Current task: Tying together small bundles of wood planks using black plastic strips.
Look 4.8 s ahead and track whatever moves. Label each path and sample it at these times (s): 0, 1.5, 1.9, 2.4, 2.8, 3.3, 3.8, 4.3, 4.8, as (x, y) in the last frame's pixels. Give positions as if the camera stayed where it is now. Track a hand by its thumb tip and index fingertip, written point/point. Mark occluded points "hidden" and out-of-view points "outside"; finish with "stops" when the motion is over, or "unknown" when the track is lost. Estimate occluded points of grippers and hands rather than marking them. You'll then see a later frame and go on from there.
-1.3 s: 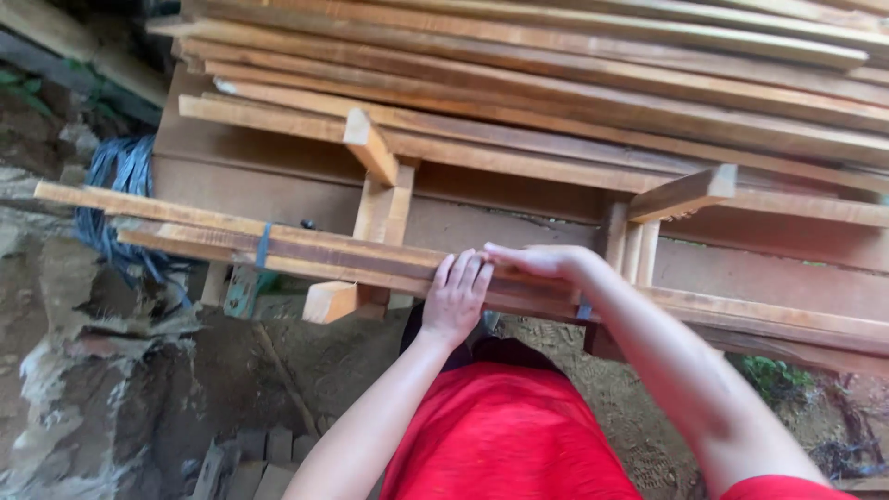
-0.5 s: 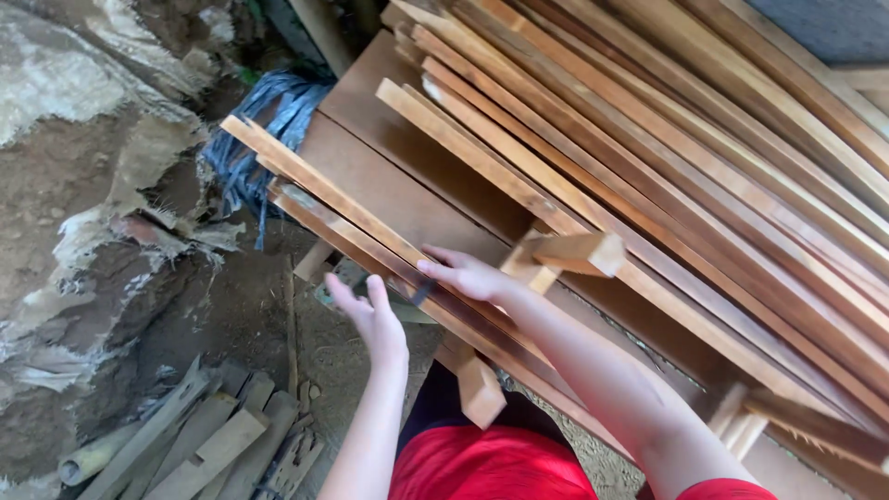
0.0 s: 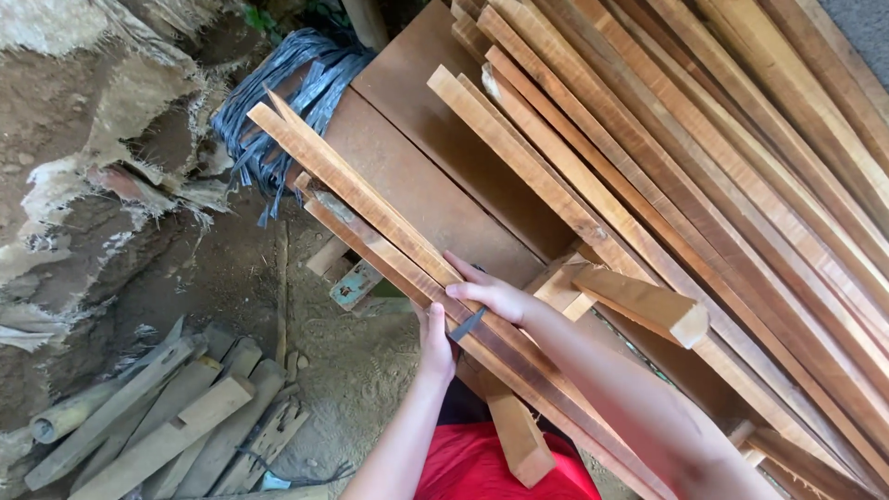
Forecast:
tied bundle of wood planks: (611, 442) (650, 476) (646, 464) (665, 485) (665, 474) (661, 461) (688, 474) (658, 463) (687, 463)
left hand: (434, 305)/(421, 283) (431, 299)/(405, 282) (425, 351)/(435, 357) (624, 460)/(595, 442) (644, 456)/(602, 438) (598, 428)/(587, 413) outside/(707, 492) outside/(706, 455) outside/(745, 450)
right hand: (450, 290)/(448, 253) (517, 396)/(548, 350) (592, 381)/(581, 368) (619, 413)/(597, 422) (632, 401)/(617, 408) (673, 435)/(677, 437) outside outside/(690, 496) outside

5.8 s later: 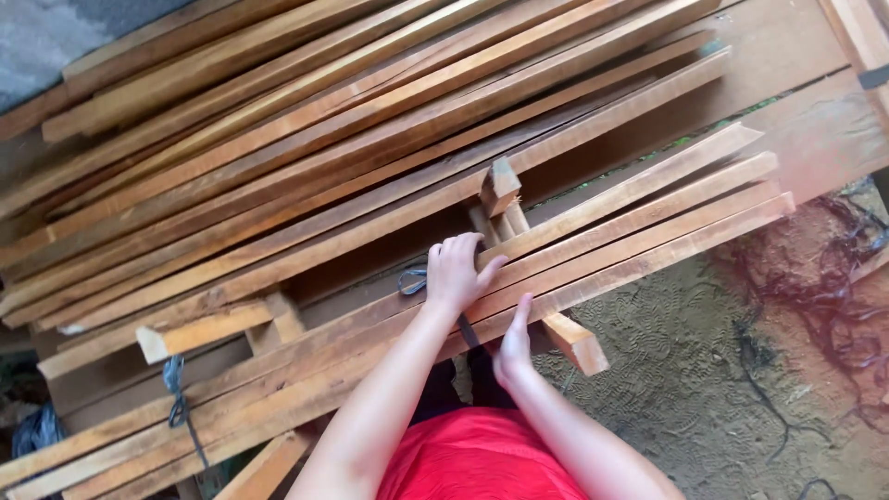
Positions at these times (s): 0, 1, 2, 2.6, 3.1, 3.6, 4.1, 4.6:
tied bundle of wood planks: (389, 354) (366, 368) (329, 378) (298, 395) (286, 403) (346, 374) (351, 363) (313, 388)
left hand: (509, 274)/(474, 247) (392, 369)/(383, 364) outside/(177, 499) (152, 499)/(193, 466) outside/(225, 463) (358, 437)/(370, 427) (311, 405)/(342, 393) (277, 499)/(299, 477)
right hand: (544, 304)/(524, 299) (331, 351)/(377, 330) (157, 456)/(208, 411) (168, 446)/(212, 418) (221, 426)/(210, 395) (400, 321)/(413, 287) (404, 319)/(420, 283) (247, 426)/(231, 402)

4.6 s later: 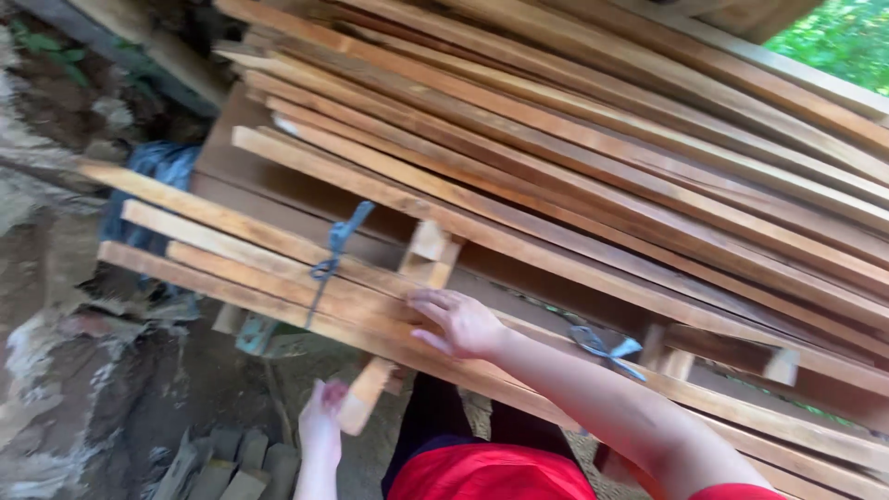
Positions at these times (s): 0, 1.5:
left hand: (323, 386)/(343, 380) (274, 302)/(298, 314)
right hand: (416, 335)/(413, 302) (314, 278)/(349, 256)

